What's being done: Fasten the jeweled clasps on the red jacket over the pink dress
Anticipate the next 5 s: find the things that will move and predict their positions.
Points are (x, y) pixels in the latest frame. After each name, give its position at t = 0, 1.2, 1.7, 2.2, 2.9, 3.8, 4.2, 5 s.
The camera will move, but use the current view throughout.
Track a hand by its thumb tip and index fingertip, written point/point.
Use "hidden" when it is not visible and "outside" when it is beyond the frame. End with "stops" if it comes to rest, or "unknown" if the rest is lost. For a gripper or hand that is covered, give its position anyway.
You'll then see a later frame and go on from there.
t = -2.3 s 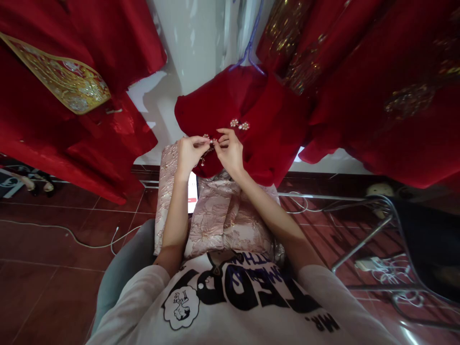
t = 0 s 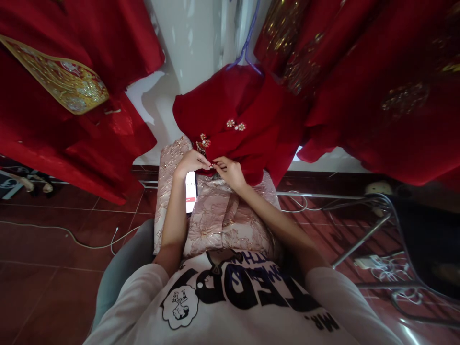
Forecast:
right hand: (214, 166)/(211, 163) (229, 152)/(227, 151) (228, 151)/(228, 150) (229, 152)/(228, 151) (229, 153)/(227, 152) (233, 152)/(231, 152) (240, 147)/(238, 147) (230, 103)/(238, 97)

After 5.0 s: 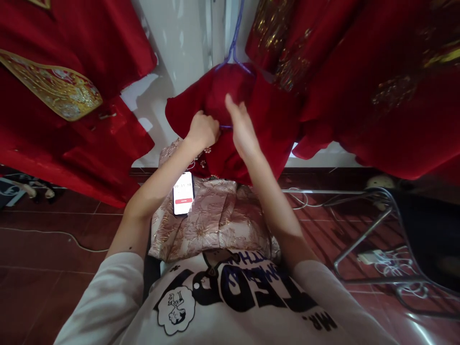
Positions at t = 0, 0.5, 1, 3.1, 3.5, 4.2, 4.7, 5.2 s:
red jacket with jeweled clasps: (234, 120) (235, 112) (236, 104) (243, 133) stops
pink brocade dress: (219, 216) (219, 216) (219, 216) (219, 200) stops

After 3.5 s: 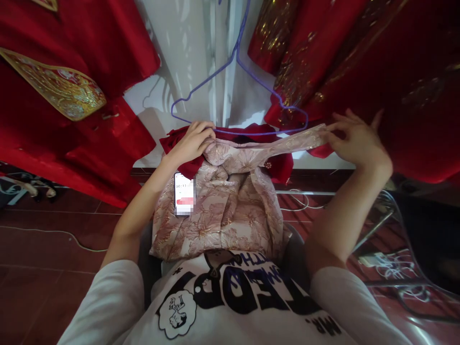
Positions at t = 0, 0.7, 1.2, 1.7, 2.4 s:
right hand: (319, 133)/(314, 137) (318, 120)/(313, 116) (325, 127)/(323, 121) unknown

